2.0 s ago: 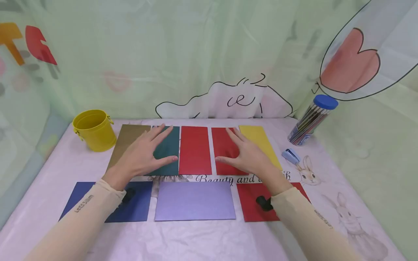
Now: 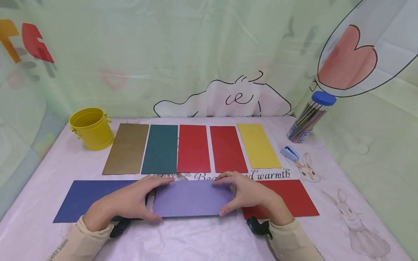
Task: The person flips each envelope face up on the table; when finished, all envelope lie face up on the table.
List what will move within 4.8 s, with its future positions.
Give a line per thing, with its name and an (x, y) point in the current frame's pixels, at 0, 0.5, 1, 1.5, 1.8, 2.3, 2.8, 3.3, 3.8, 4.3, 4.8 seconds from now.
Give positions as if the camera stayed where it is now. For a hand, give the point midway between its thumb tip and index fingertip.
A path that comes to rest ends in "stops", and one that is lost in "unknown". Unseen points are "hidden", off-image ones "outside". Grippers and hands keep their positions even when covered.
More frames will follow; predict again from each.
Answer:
lavender envelope: (195, 199) (193, 188) (192, 190) (193, 195) stops
left hand: (179, 198) (175, 177) (177, 184) (177, 190) (176, 192) (176, 194) (177, 195) (177, 195) (173, 192) (149, 183) (125, 184)
right hand: (225, 198) (229, 173) (228, 180) (227, 187) (227, 190) (226, 191) (227, 192) (227, 192) (226, 192) (210, 185) (169, 191)

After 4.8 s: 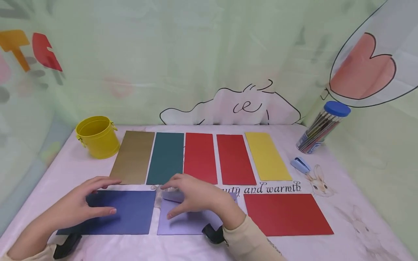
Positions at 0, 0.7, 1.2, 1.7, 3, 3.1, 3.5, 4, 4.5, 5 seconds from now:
left hand: (129, 195) (111, 202) (99, 211) (97, 216) (90, 199) (91, 201) (96, 203) (97, 206) (102, 199) (168, 175)
right hand: (174, 203) (154, 215) (152, 216) (155, 216) (157, 194) (158, 196) (160, 197) (161, 202) (160, 203) (200, 197)

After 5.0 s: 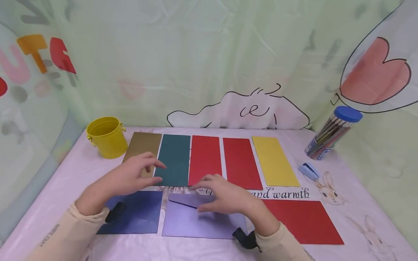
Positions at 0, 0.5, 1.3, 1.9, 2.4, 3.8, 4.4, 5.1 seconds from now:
red envelope: (294, 221) (294, 221) (294, 221) (293, 222) (300, 211) (293, 223) stops
left hand: (173, 176) (251, 200) (273, 229) (274, 229) (280, 198) (272, 219) (272, 220) (255, 203)
right hand: (205, 200) (283, 205) (323, 222) (323, 223) (341, 204) (331, 217) (329, 219) (317, 205)

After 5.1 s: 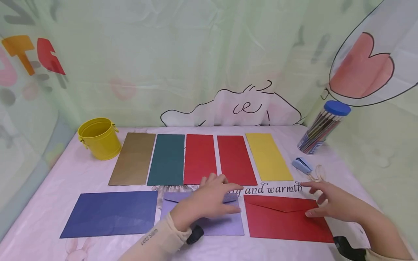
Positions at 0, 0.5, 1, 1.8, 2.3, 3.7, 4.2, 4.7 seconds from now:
gold-brown envelope: (133, 159) (133, 159) (133, 159) (133, 159) (133, 159) (135, 150) (131, 150) (131, 157)
left hand: (250, 199) (173, 178) (134, 176) (135, 178) (136, 178) (132, 169) (131, 166) (131, 172)
right hand: (310, 198) (237, 167) (181, 157) (155, 145) (158, 147) (159, 132) stops

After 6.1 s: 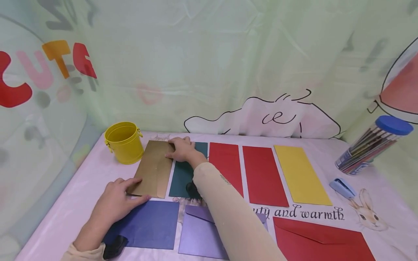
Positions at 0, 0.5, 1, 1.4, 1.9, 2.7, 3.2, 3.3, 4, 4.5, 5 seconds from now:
dark green envelope: (185, 171) (185, 171) (185, 171) (185, 171) (185, 171) (185, 171) (185, 171) (185, 171) (191, 169) (191, 155) (190, 153)
left hand: (156, 188) (156, 188) (165, 180) (186, 176) (193, 180) (194, 186) (194, 185) (194, 185) (194, 190) (197, 173) (191, 166)
right hand: (177, 148) (177, 148) (184, 151) (198, 154) (207, 158) (212, 161) (212, 164) (212, 163) (212, 163) (213, 152) (215, 145)

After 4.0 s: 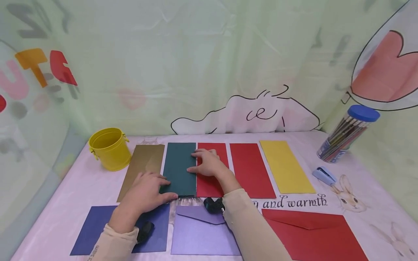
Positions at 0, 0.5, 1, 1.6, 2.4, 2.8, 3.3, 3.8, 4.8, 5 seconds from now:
dark green envelope: (180, 169) (178, 156) (177, 153) (178, 163) (178, 169) stops
left hand: (183, 190) (185, 172) (178, 166) (180, 181) (180, 186) (181, 188) (181, 189) (181, 190) (196, 183) (206, 181)
right hand: (201, 162) (201, 151) (202, 144) (201, 149) (201, 157) (201, 158) (200, 158) (201, 159) (222, 159) (228, 162)

